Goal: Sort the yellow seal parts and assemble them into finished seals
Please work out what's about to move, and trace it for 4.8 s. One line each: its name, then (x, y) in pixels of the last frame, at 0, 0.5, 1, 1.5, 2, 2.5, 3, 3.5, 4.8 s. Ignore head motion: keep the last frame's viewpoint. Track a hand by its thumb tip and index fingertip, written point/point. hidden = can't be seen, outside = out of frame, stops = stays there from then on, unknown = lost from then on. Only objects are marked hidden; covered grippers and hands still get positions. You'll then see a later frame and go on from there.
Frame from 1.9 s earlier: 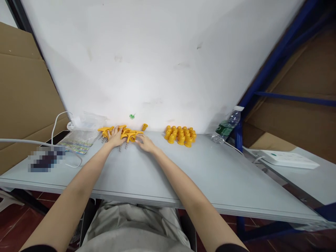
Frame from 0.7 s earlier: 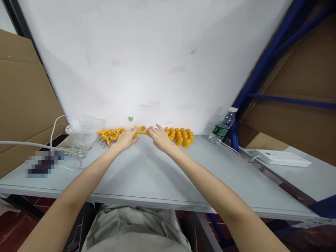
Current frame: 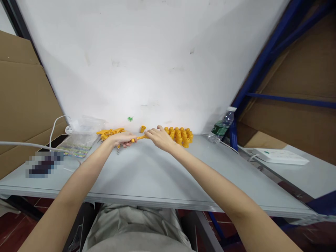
yellow T-handle with metal spiral: (132, 141) (132, 148) (130, 140) stops
yellow plastic sleeve cap: (142, 138) (142, 146) (180, 123) (189, 144) stops
yellow plastic sleeve cap: (143, 129) (143, 129) (143, 129) (143, 129) (143, 129) (143, 129) (143, 129) (143, 127) (146, 120)
left hand: (138, 141)/(135, 142) (137, 150)/(134, 151) (132, 139)/(135, 144) (129, 138)/(133, 137) (135, 138)/(135, 137) (131, 138)/(135, 136) (131, 132)/(129, 129) (132, 137)/(131, 134) (145, 146)/(144, 144)
right hand: (149, 135)/(145, 136) (148, 143)/(147, 145) (178, 124)/(177, 122) (187, 145)/(190, 144) (188, 148)/(191, 145) (169, 135)/(170, 129) (149, 135)/(149, 133) (141, 131)/(143, 125) (145, 121)/(146, 116)

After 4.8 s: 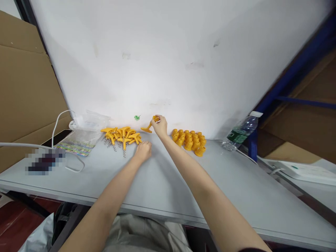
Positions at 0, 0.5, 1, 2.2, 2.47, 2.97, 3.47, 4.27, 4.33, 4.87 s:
yellow T-handle with metal spiral: (147, 130) (145, 139) (153, 141) (143, 137) (141, 134) (129, 127) hidden hidden hidden hidden
yellow plastic sleeve cap: (155, 120) (154, 141) (161, 144) (151, 138) (149, 135) (173, 145) (176, 146) (180, 147) stops
left hand: (152, 148)/(151, 146) (148, 143)/(149, 136) (154, 141)/(153, 142) (150, 141)/(146, 144) (146, 138)/(143, 140) (128, 130)/(130, 130) unknown
right hand: (153, 121)/(154, 116) (155, 146)/(155, 141) (162, 147)/(157, 141) (153, 138)/(149, 136) (151, 134)/(147, 133) (173, 144)/(172, 141) unknown

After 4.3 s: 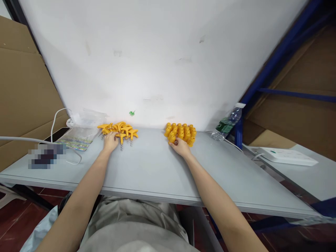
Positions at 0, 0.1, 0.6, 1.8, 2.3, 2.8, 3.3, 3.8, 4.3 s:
yellow plastic sleeve cap: (172, 139) (172, 139) (172, 139) (151, 139) (146, 136) stops
yellow T-handle with metal spiral: hidden hidden (121, 136) (132, 136) stops
left hand: (115, 138)/(119, 134) (115, 138)/(119, 134) (118, 140)/(124, 135) (129, 137)/(130, 134) (130, 138)/(132, 134) (130, 138)/(132, 134) (132, 138)/(132, 134) stops
right hand: (170, 143)/(172, 143) (170, 143)/(172, 143) (170, 143)/(172, 143) (153, 142)/(152, 139) (146, 139)/(145, 135) (144, 136)/(145, 136) (146, 133)/(146, 137) (146, 134)/(147, 137) (147, 139)/(146, 132)

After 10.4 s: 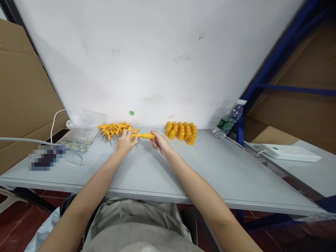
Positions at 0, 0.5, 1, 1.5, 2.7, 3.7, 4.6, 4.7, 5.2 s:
yellow plastic sleeve cap: (148, 136) (144, 136) (144, 136) (145, 137) (164, 128) stops
yellow T-handle with metal spiral: (135, 136) (133, 136) (133, 136) (133, 135) (159, 127) stops
yellow plastic sleeve cap: hidden hidden hidden hidden hidden (169, 136) (161, 138) stops
left hand: (136, 136)/(134, 134) (134, 135)/(133, 134) (135, 134)/(133, 134) (134, 134)/(134, 131) (131, 133)/(131, 129) (131, 135)/(132, 131) (134, 137)/(139, 135) (134, 138)/(138, 136) (133, 128)/(135, 127)
right hand: (149, 129)/(152, 139) (146, 132)/(148, 137) (146, 133)/(148, 138) (146, 132)/(148, 137) (164, 134)/(163, 132) (168, 136)/(169, 135) (162, 141)/(159, 137) stops

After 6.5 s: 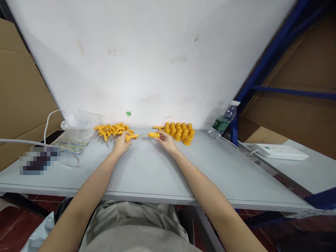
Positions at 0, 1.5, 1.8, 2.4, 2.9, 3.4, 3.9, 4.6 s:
left hand: (129, 141)/(130, 136) (133, 140)/(135, 135) (134, 140)/(136, 135) (136, 141)/(137, 135) stops
right hand: (153, 137)/(153, 132) (152, 133)/(154, 144) (154, 129)/(155, 144) (156, 128)/(153, 139) (152, 131)/(151, 139) (151, 137)/(148, 133) (150, 137)/(148, 132) (151, 131)/(154, 139)

